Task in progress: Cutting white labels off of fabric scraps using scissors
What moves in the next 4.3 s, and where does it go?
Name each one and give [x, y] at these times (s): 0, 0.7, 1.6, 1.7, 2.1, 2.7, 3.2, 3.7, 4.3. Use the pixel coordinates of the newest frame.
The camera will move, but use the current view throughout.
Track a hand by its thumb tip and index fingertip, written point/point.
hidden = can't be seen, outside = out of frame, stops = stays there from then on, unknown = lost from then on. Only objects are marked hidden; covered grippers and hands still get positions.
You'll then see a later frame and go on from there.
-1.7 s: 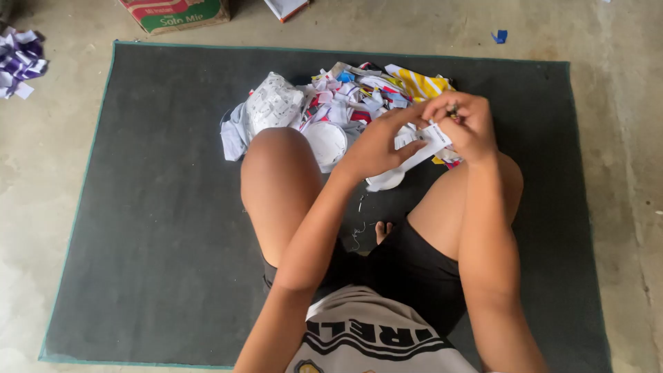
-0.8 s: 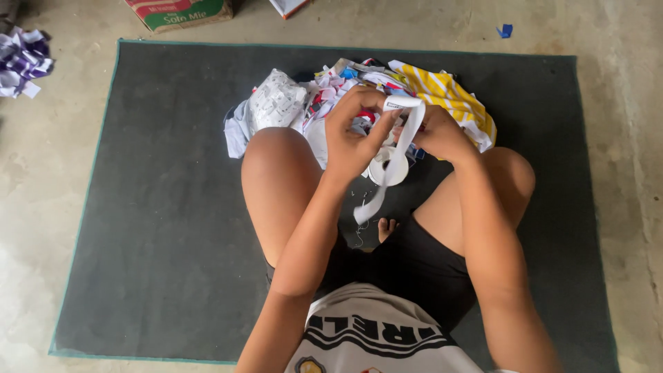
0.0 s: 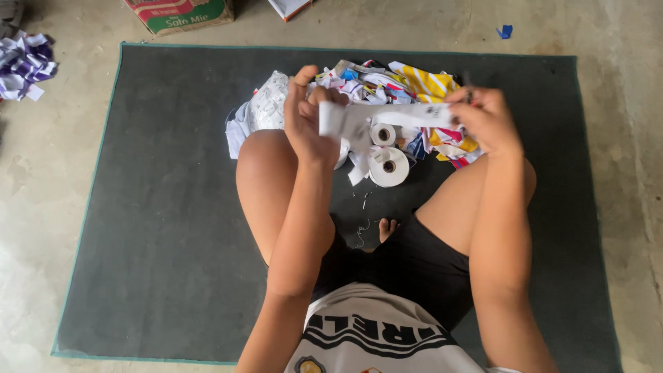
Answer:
thread snips with red and green handles: [468, 91] [563, 86] [463, 80] [462, 80] [466, 80] [425, 137] [414, 115] [413, 113] [481, 84]
long white printed label ribbon: [388, 115] [485, 120] [412, 105] [423, 106] [426, 128] [399, 170] [373, 174] [381, 173] [415, 133]
left hand: [294, 85]/[315, 72] [293, 114]/[332, 109] [415, 110]/[416, 114] [429, 116]/[429, 122] [420, 165]/[425, 166] [402, 120]/[394, 132] [388, 111]/[383, 125] [404, 138]/[406, 149] [392, 142]/[397, 146]
right hand: [450, 108]/[447, 103] [534, 95]/[527, 96] [442, 82]/[435, 88] [446, 81]/[441, 86] [430, 89]/[431, 80] [398, 144]/[390, 136] [396, 116]/[395, 122] [392, 118]/[394, 118] [446, 103]/[440, 88]

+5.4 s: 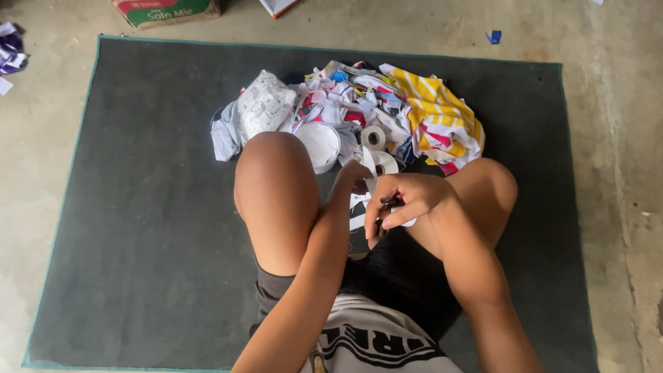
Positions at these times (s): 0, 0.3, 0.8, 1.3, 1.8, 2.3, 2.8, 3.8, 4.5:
thread snips with red and green handles: [385, 210] [387, 213] [386, 213] [389, 180] [390, 162] [391, 151] [384, 156] [488, 69] [453, 83]
long white printed label ribbon: [367, 181] [362, 202] [360, 203] [362, 197] [358, 202] [366, 199] [366, 198] [428, 114] [413, 111]
left hand: [371, 179]/[365, 179] [383, 181]/[367, 183] [365, 195]/[353, 187] [351, 168]/[345, 168] [364, 142]/[363, 147] [375, 170]/[369, 181] [362, 180]/[366, 171] [423, 129]/[433, 146] [420, 124]/[428, 139]
right hand: [379, 230]/[366, 240] [378, 238]/[365, 246] [377, 239]/[366, 246] [364, 179]/[362, 175] [375, 137]/[386, 142] [378, 164]/[383, 156] [372, 171]/[376, 170] [455, 86]/[464, 45] [431, 86]/[443, 50]

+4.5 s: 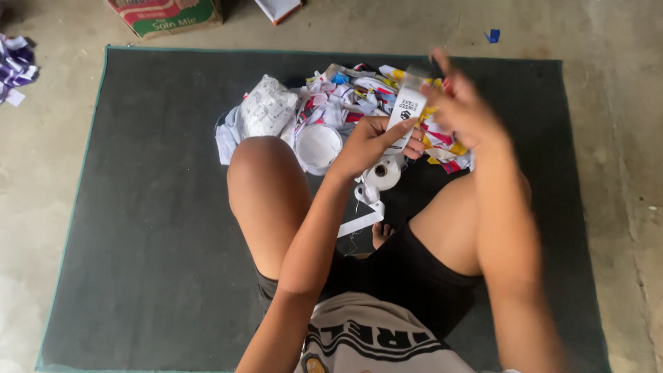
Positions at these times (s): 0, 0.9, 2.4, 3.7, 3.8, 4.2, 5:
thread snips with red and green handles: [445, 83] [444, 86] [431, 121] [565, 64] [570, 72] [455, 108] [445, 113]
long white printed label ribbon: [406, 112] [390, 148] [389, 130] [456, 114] [464, 111] [384, 140] [392, 137]
left hand: [412, 123]/[422, 138] [404, 113]/[398, 144] [371, 99]/[372, 117] [414, 156]/[411, 171] [408, 154]/[399, 169] [395, 109]/[398, 124] [356, 99]/[361, 113]
right hand: [424, 86]/[435, 51] [425, 101]/[428, 77] [397, 150]/[393, 91] [526, 50]/[515, 53] [558, 56]/[542, 56] [424, 107]/[421, 100] [409, 138]/[409, 128]

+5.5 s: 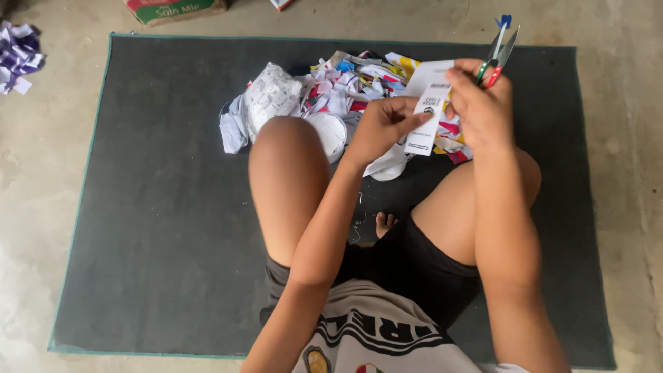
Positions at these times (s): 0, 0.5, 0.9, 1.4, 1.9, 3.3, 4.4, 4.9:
thread snips with red and green handles: [495, 59] [458, 70] [440, 77] [440, 91] [445, 88] [415, 104] stops
long white printed label ribbon: [427, 107] [404, 111] [373, 103] [388, 110] [395, 94] [392, 117] stops
left hand: [428, 117]/[435, 113] [410, 112]/[405, 76] [378, 114]/[355, 67] [392, 106]/[395, 68] [401, 101]/[406, 47] [397, 118]/[401, 77] stops
right hand: [449, 73]/[453, 66] [447, 80]/[447, 74] [426, 78]/[430, 88] [430, 95]/[435, 102] [430, 91]/[438, 97] [413, 104]/[424, 113] stops

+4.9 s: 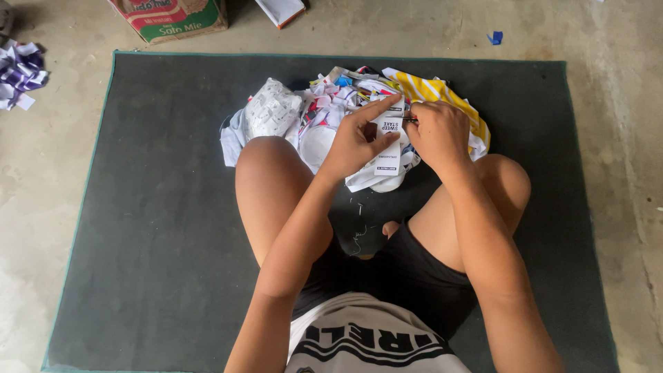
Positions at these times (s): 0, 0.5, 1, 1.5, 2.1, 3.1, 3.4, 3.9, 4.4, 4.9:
thread snips with red and green handles: [409, 118] [410, 119] [407, 119] [434, 101] [455, 91] [424, 115] [421, 141] [428, 127] [425, 133] [422, 131]
long white printed label ribbon: [390, 133] [390, 132] [395, 108] [406, 118] [395, 138] [384, 121] [375, 130] [385, 144] [398, 150] [397, 152]
single white printed label: hidden hidden [389, 150] [391, 152] [338, 145] hidden hidden hidden hidden hidden
left hand: [397, 136]/[400, 95] [396, 137]/[400, 96] [397, 138]/[401, 96] [404, 143]/[408, 104] [343, 134]/[336, 110] [370, 116]/[370, 92] [375, 125]/[369, 96] [393, 143]/[394, 103] [407, 146]/[413, 112] [405, 148]/[412, 112]
right hand: [411, 121]/[418, 125] [412, 121]/[415, 121] [410, 121]/[413, 120] [406, 111]/[411, 96] [422, 101]/[434, 89] [395, 125]/[399, 116] [393, 152]/[394, 146] [409, 131]/[435, 130] [418, 131]/[427, 136] [420, 127]/[431, 137]

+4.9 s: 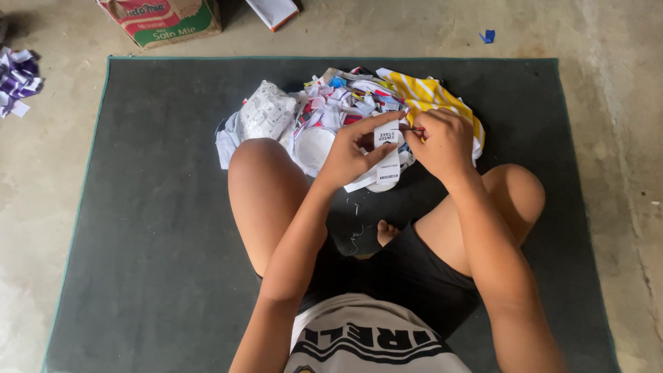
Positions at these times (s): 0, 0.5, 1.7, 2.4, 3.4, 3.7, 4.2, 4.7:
thread snips with red and green handles: [413, 130] [408, 132] [408, 133] [406, 133] [405, 132] [404, 132] [433, 112] [500, 93]
long white printed label ribbon: [387, 151] [388, 152] [388, 152] [388, 151] [389, 150] [390, 135] [392, 120] [424, 121]
single white printed label: hidden hidden hidden hidden hidden [388, 161] [383, 159] [378, 194]
left hand: [396, 147]/[401, 111] [392, 151]/[401, 117] [394, 151]/[403, 116] [393, 152]/[402, 116] [395, 153]/[403, 116] [395, 154]/[403, 116] [389, 151]/[395, 113] [391, 183]/[411, 161]
right hand: [412, 126]/[423, 136] [409, 128]/[421, 139] [410, 130]/[421, 142] [413, 130]/[421, 141] [412, 131]/[419, 141] [409, 130]/[415, 136] [413, 120]/[403, 97] [472, 87]/[458, 74]

